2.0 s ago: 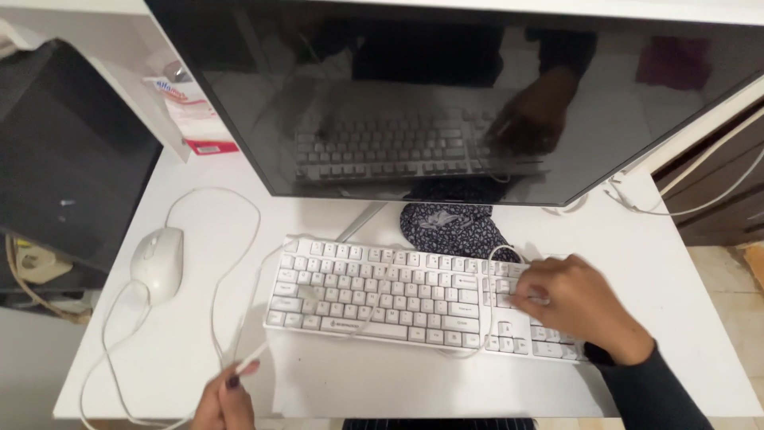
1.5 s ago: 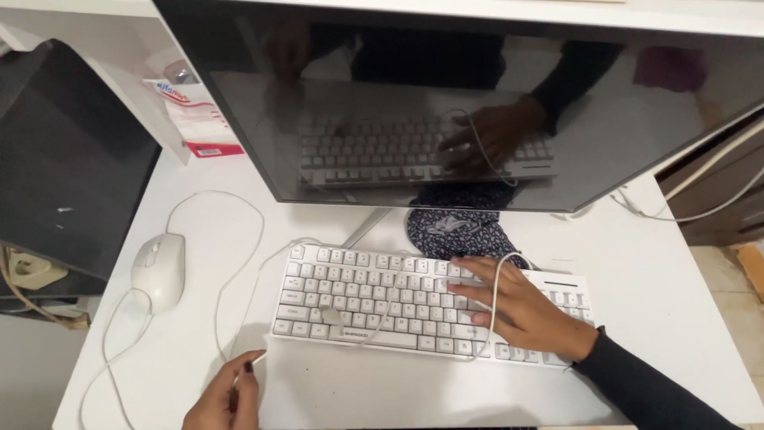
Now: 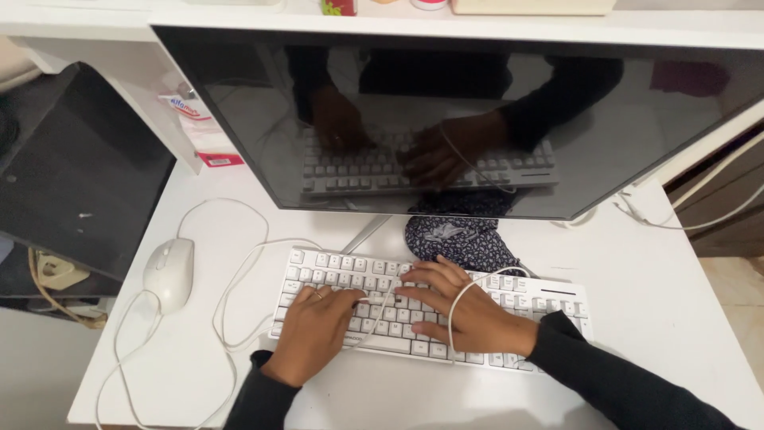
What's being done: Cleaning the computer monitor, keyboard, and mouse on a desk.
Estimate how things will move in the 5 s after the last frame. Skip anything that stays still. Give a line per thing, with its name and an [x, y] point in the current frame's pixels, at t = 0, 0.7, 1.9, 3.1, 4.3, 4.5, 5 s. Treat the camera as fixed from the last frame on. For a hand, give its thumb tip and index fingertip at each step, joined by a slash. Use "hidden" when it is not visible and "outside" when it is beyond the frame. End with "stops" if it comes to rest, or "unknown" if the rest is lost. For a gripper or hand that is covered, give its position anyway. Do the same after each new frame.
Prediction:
white keyboard USB cable: [380, 301] [394, 309] [368, 330] [372, 328] [585, 360] [526, 354] [391, 337]
left hand: [346, 310]/[359, 297] [325, 308]/[331, 278] [265, 297]/[251, 306] [276, 254]/[279, 246] [379, 313]/[374, 280] [374, 322]/[368, 288] [345, 322]/[292, 279]
right hand: [414, 333]/[397, 293] [432, 318]/[431, 310] [490, 354]/[489, 347] [506, 348]/[507, 339] outside [642, 351]/[642, 344] [317, 299]/[339, 289]

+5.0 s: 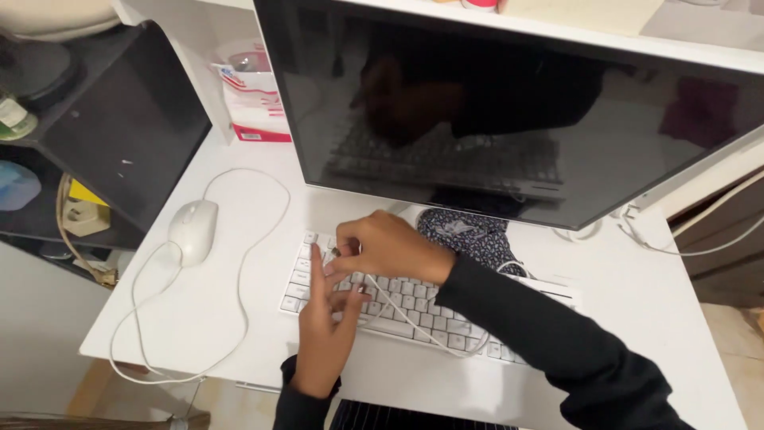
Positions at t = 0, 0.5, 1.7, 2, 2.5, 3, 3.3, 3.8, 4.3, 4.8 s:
white keyboard USB cable: [400, 311] [404, 299] [403, 279] [407, 268] [406, 258] [411, 267] [476, 255] [475, 263] [474, 296] [482, 291]
left hand: [356, 293]/[312, 246] [378, 284]/[347, 246] [380, 298]/[388, 279] [346, 276]/[350, 259] [318, 247]/[319, 230] [346, 208]/[349, 194] [457, 238]/[475, 226] [424, 286]/[449, 256] [422, 308]/[448, 300] [393, 272]/[404, 247]
right hand: [335, 265]/[356, 260] [394, 285]/[383, 268] [405, 295]/[401, 289] [468, 290]/[461, 283] [567, 319]/[560, 308] [562, 298]/[556, 282] [489, 265]/[487, 223] [477, 276]/[473, 267] [493, 299]/[486, 285] [563, 302]/[560, 281]

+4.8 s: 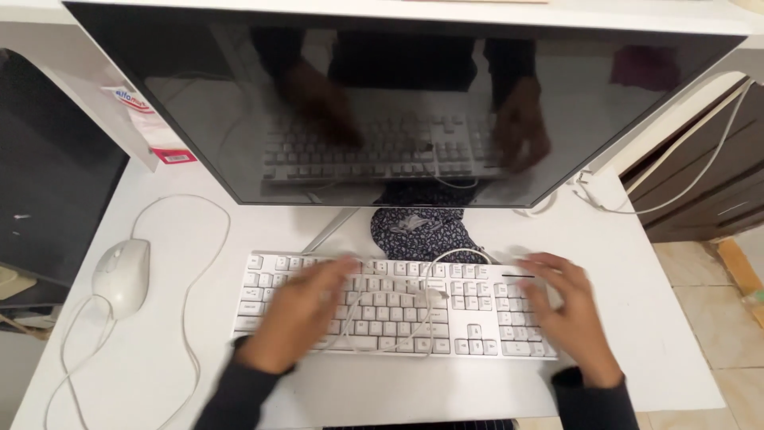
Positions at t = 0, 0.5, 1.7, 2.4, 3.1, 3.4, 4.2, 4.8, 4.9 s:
white keyboard: [394, 306] [390, 306] [396, 329] [400, 327] [396, 338] [395, 342] [392, 244] [392, 226] [391, 225]
dark floral cloth: [420, 234] [420, 234] [313, 246] [473, 229] [651, 348] [572, 369] [556, 295] [545, 264] [541, 261]
left hand: [340, 288]/[349, 259] [249, 298]/[228, 268] [330, 347]/[341, 296] [325, 335]/[335, 292] unknown
right hand: [519, 287]/[514, 264] [532, 302]/[540, 276] [351, 278]/[325, 259] [486, 241]/[467, 217] [646, 306]/[626, 323] [550, 350]/[560, 354] [528, 252]/[533, 260] [520, 224]/[525, 228] [519, 223]/[524, 228]

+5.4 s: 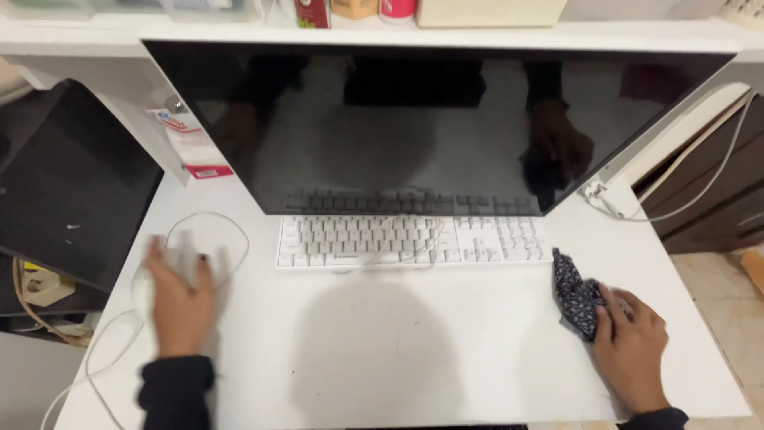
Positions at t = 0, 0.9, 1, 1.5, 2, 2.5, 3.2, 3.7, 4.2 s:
dark floral cloth: [579, 299] [520, 336] [523, 333] [509, 308] [472, 293] [476, 288] [475, 286] [470, 294] [477, 283]
white wired mouse: [171, 272] [171, 267] [184, 269] [398, 290] [444, 287] [444, 292] [454, 317] [450, 328] [457, 325]
left hand: [203, 261]/[152, 240] [180, 292]/[112, 265] [192, 299]/[127, 270] [400, 324]/[369, 264] [460, 313]/[449, 249] [472, 328]/[453, 253] [469, 332]/[459, 271] [468, 332]/[459, 280] [467, 332]/[459, 283]
right hand: [594, 314]/[603, 294] [582, 307]/[567, 301] [581, 304]/[560, 296] [528, 266]/[522, 276] [459, 313]/[464, 285] [463, 338]/[458, 314] [466, 326]/[468, 287] [486, 320]/[473, 308] [496, 316]/[485, 312]

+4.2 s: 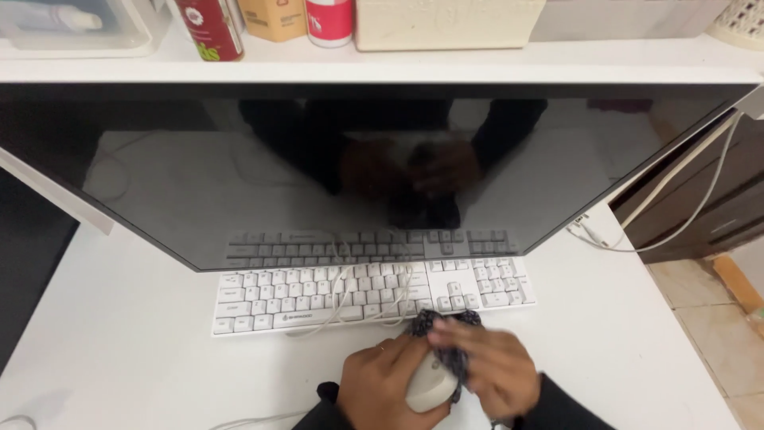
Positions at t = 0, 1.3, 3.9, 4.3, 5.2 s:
dark floral cloth: [450, 340] [455, 343] hidden [441, 354] [433, 338]
white wired mouse: [431, 380] [427, 377] [373, 312] [392, 303] [387, 321]
left hand: [442, 400]/[429, 340] [431, 390]/[424, 334] [385, 315]/[364, 283] [388, 320]/[379, 281] [385, 351]/[376, 296]
right hand: [474, 386]/[461, 375] [440, 370]/[442, 335] unknown

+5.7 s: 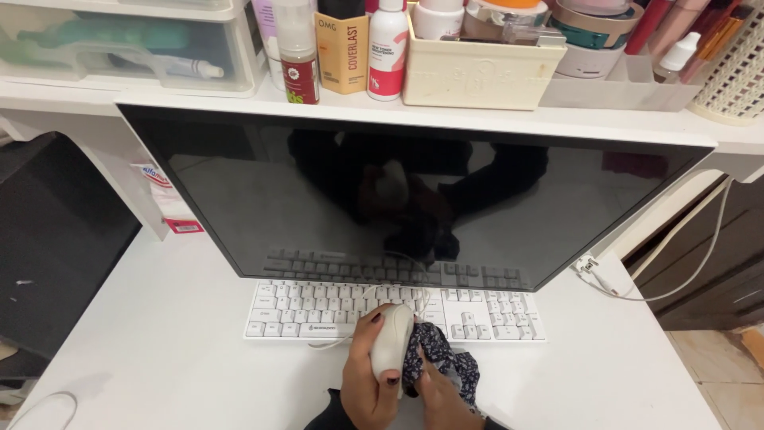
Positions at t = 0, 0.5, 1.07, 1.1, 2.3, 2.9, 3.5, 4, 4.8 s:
dark floral cloth: [442, 362] [431, 355] [428, 351] [428, 354] [421, 374] [436, 373] [462, 369] [562, 371] [549, 375]
white wired mouse: [392, 342] [381, 331] [381, 330] [380, 330] [392, 330] [414, 343] [423, 330] [451, 385] [445, 379]
left hand: [391, 369]/[378, 316] [378, 358]/[365, 306] [375, 350]/[361, 299] [373, 350]/[359, 300] [385, 347]/[373, 300] [416, 362]/[403, 315] [430, 360]/[402, 307] [449, 411]/[453, 362] [448, 407]/[446, 356]
right hand: [426, 382]/[424, 354] [405, 428]/[419, 369] [395, 399]/[405, 364] [400, 392]/[405, 361] [415, 362]/[414, 352] [436, 356]/[435, 349] [438, 361]/[444, 348] [587, 307]/[584, 308] [480, 390]/[477, 376]

